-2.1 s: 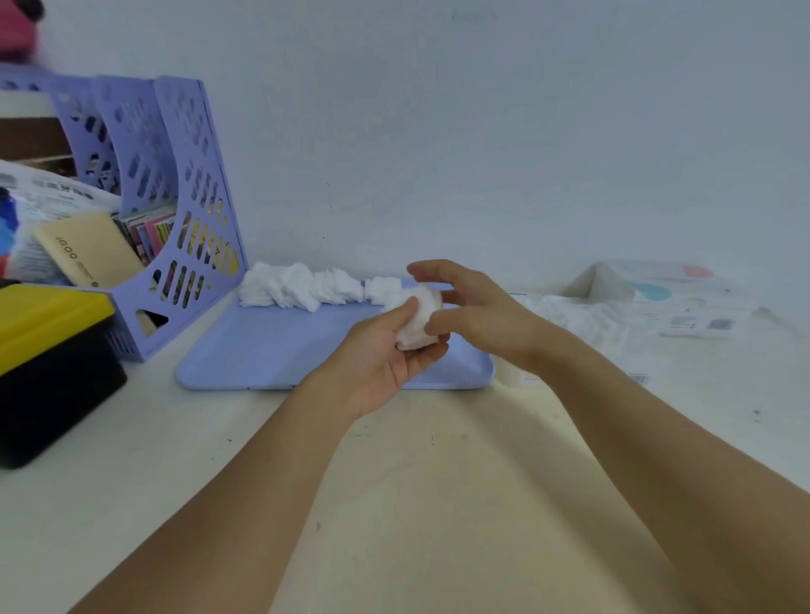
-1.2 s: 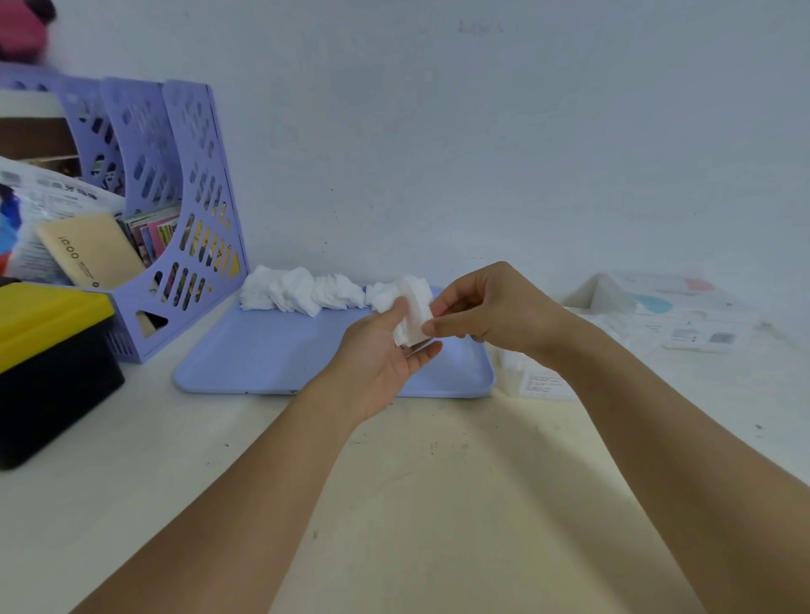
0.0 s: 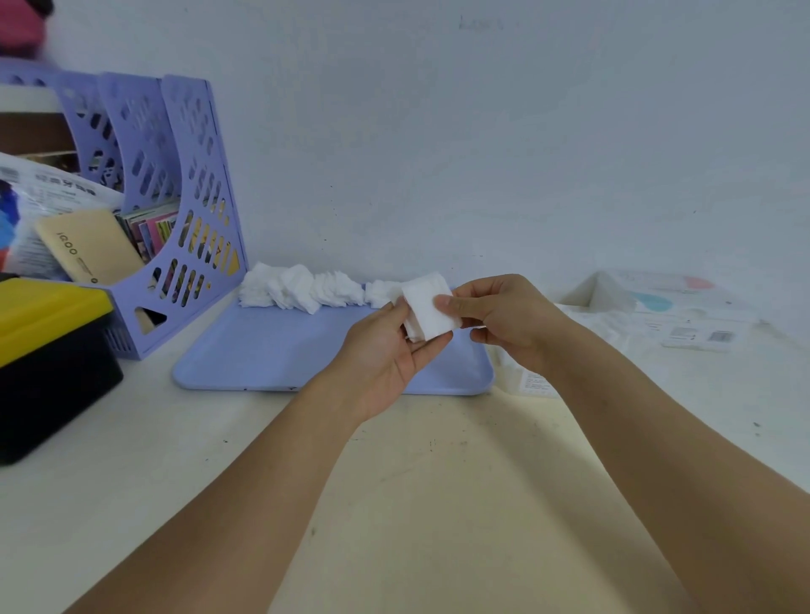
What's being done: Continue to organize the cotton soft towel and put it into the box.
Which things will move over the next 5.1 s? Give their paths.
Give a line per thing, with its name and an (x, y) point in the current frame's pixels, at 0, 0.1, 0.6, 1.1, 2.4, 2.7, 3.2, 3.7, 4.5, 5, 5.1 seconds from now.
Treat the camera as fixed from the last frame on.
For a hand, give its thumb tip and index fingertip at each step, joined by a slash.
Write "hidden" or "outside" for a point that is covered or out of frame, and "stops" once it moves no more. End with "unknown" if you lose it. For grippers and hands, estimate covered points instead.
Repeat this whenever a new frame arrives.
white cotton towel stack: (428, 308) (427, 308) (423, 308) (424, 310) (422, 312) (425, 312) (434, 312) (349, 316) (426, 314) (455, 336) (457, 338)
white cotton towel stack: hidden hidden hidden hidden hidden hidden hidden (411, 319) (447, 322) hidden hidden
left hand: (412, 298)/(436, 296) (413, 299)/(436, 297) (410, 301)/(436, 299) (405, 304)/(434, 303) (407, 294)/(432, 300) (422, 306)/(439, 295) (443, 320)/(461, 308) (344, 308)/(338, 300) (396, 299)/(388, 273) (431, 289)/(450, 309) (453, 308)/(459, 319)
right hand: (437, 300)/(444, 310) (436, 305)/(443, 312) (441, 300)/(445, 301) (435, 313)/(441, 305) (431, 311)/(438, 310) (435, 252)/(431, 268) (402, 354)/(402, 261) (405, 298)/(432, 308) (445, 354)/(440, 292) (460, 357)/(430, 279) (459, 361)/(428, 273)

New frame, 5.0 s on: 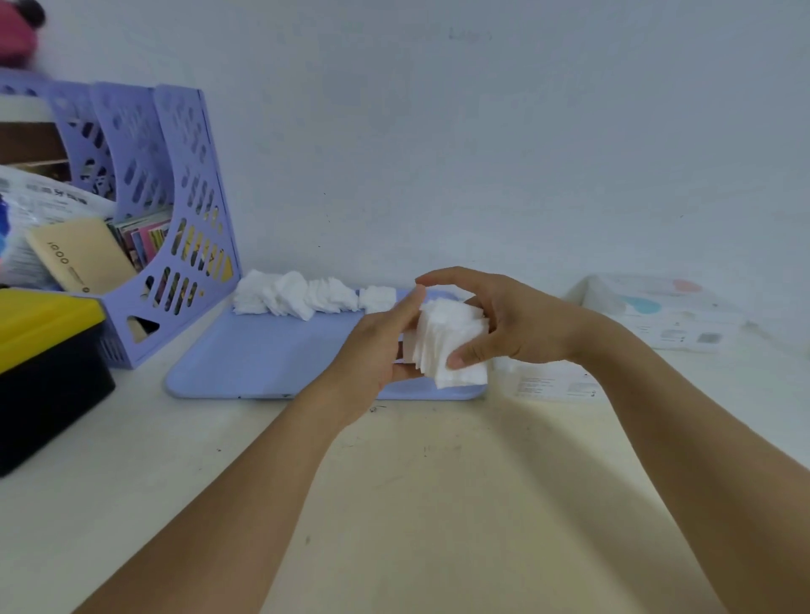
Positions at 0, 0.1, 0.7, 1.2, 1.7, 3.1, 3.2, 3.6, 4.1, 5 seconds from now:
white cotton towel stack: (448, 342) (450, 344) (420, 321) (420, 319) (423, 325) (433, 315) (429, 304) (422, 325) (407, 331) (604, 354)
left hand: (423, 296)/(443, 315) (446, 314)/(452, 325) (395, 296)/(410, 294) (394, 294)/(405, 291) (399, 297)/(416, 295) (423, 285)/(434, 298) (423, 299)/(430, 294) (418, 312)/(412, 287) (396, 312)/(398, 304) (575, 393)/(557, 372)
right hand: (453, 363)/(423, 285) (452, 367)/(421, 280) (427, 339)/(417, 297) (425, 341)/(417, 281) (423, 337)/(412, 295) (428, 320)/(420, 279) (427, 302)/(420, 261) (425, 273)/(423, 256) (402, 309)/(391, 314) (584, 340)/(601, 338)

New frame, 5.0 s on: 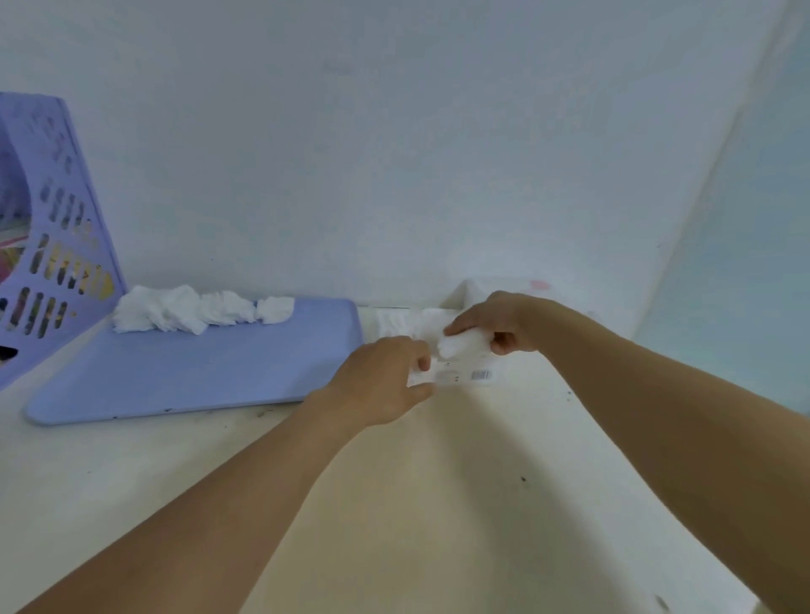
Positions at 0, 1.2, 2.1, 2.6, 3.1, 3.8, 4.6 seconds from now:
white cotton towel stack: (276, 309) (276, 309) (270, 319) (256, 315) (278, 357) (301, 358) (305, 361)
left hand: (437, 379)/(426, 363) (428, 368)/(427, 347) (223, 335)/(223, 331) (227, 290)/(253, 304) (268, 337)/(303, 342) (288, 342)/(323, 347) (292, 345)/(323, 350)
right hand: (447, 334)/(464, 331) (409, 332)/(436, 360) (267, 318)/(279, 312) (258, 309)/(264, 305) (299, 344)/(290, 338) (303, 347)/(304, 343) (306, 355)/(284, 336)

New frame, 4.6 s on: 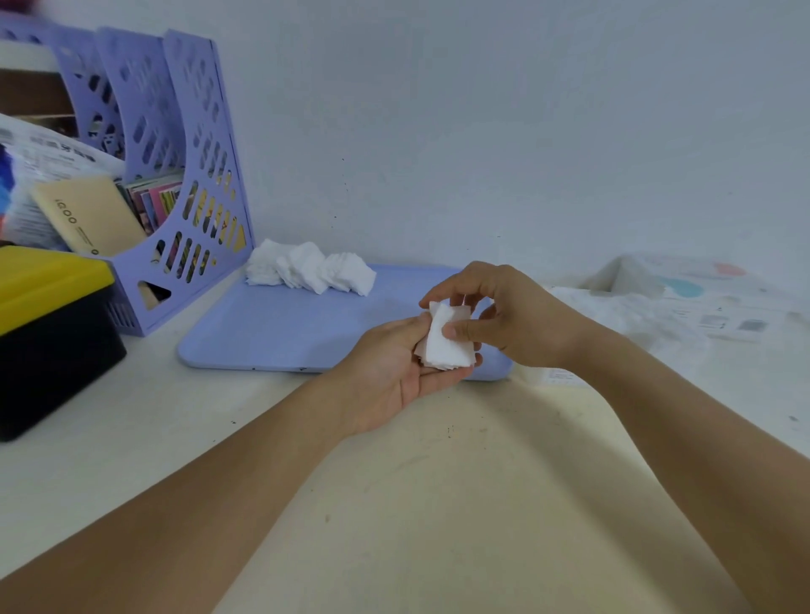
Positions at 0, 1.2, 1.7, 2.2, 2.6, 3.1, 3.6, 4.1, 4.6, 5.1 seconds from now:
white cotton towel stack: (448, 335) (448, 335) (451, 321) (456, 318) (457, 311) (448, 316) (455, 318) (439, 329) (439, 333) (633, 293)
left hand: (432, 315)/(464, 325) (434, 323)/(467, 326) (456, 351)/(467, 322) (442, 327)/(461, 318) (425, 307)/(455, 313) (418, 314)/(449, 323) (431, 317)/(462, 323) (437, 306)/(463, 319) (434, 321)/(453, 320) (572, 296)/(562, 270)
right hand: (448, 328)/(426, 304) (456, 316)/(442, 313) (459, 316)/(449, 311) (461, 313)/(459, 303) (461, 304)/(459, 295) (459, 308)/(449, 297) (454, 311)/(452, 309) (439, 326)/(419, 290) (434, 308)/(408, 308) (618, 283)/(622, 271)

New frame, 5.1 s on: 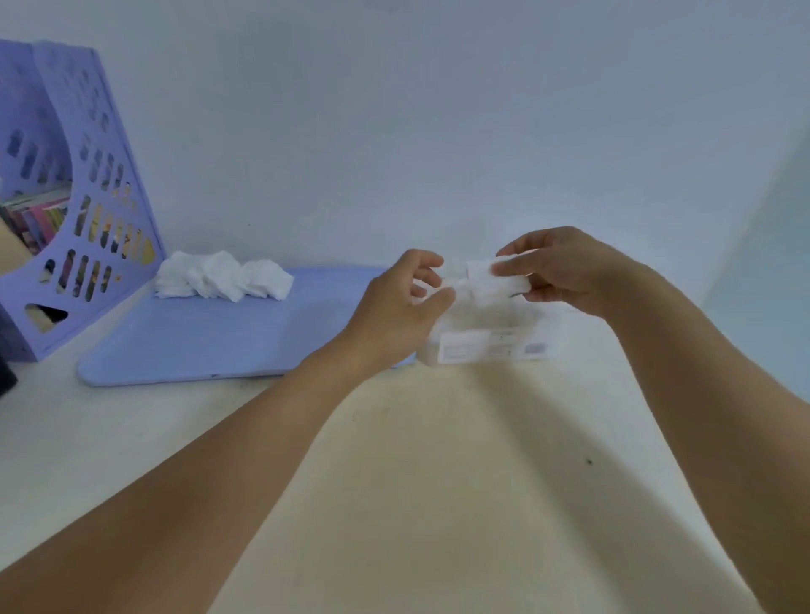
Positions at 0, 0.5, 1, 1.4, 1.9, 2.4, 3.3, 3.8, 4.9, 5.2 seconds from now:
white cotton towel stack: (267, 280) (267, 280) (267, 280) (267, 280) (267, 280) (252, 274) (327, 312) (337, 316) (355, 320) (359, 323)
loose pile of white cotton towels: (200, 275) (200, 275) (200, 275) (200, 275) (200, 275) (191, 271) (275, 293) stops
left hand: (449, 287)/(442, 265) (476, 349)/(479, 325) (456, 342)/(461, 331) (452, 334)/(459, 326) (282, 267)/(279, 259) (195, 293)/(153, 264) (281, 297)/(251, 283) (293, 306)/(293, 302) (345, 295)/(371, 299) (341, 296)/(371, 298)
right hand: (489, 273)/(494, 263) (511, 315)/(505, 292) (472, 326)/(489, 340) (452, 322)/(488, 342) (323, 287)/(324, 274) (232, 304)/(268, 246) (321, 346)/(338, 278) (322, 327)/(334, 290) (368, 317)/(368, 289) (365, 324)/(358, 303)

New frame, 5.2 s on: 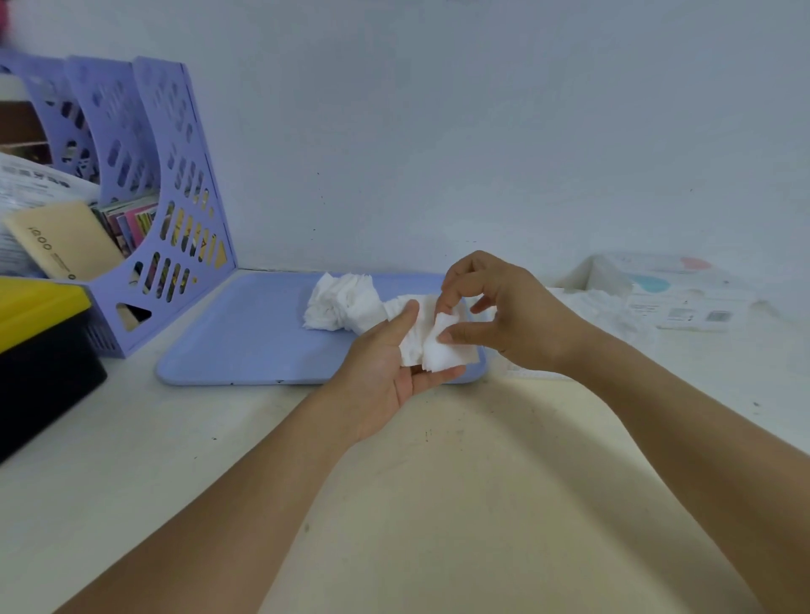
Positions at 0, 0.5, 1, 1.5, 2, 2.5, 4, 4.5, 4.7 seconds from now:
white cotton towel stack: (434, 334) (450, 328) (446, 333) (455, 318) (450, 333) (439, 322) (443, 336) (439, 329) (447, 337)
left hand: (415, 305)/(446, 308) (428, 300)/(463, 308) (413, 300)/(458, 312) (410, 302)/(445, 313) (415, 295)/(461, 313) (411, 293)/(453, 305) (433, 338)/(451, 315) (421, 334)/(438, 317) (431, 342)/(453, 320)
right hand: (441, 336)/(435, 314) (455, 309)/(452, 312) (453, 330)/(449, 294) (470, 318)/(461, 301) (454, 335)/(452, 311) (449, 321)/(452, 304) (445, 338)/(416, 310) (459, 321)/(456, 306) (457, 336)/(451, 328)

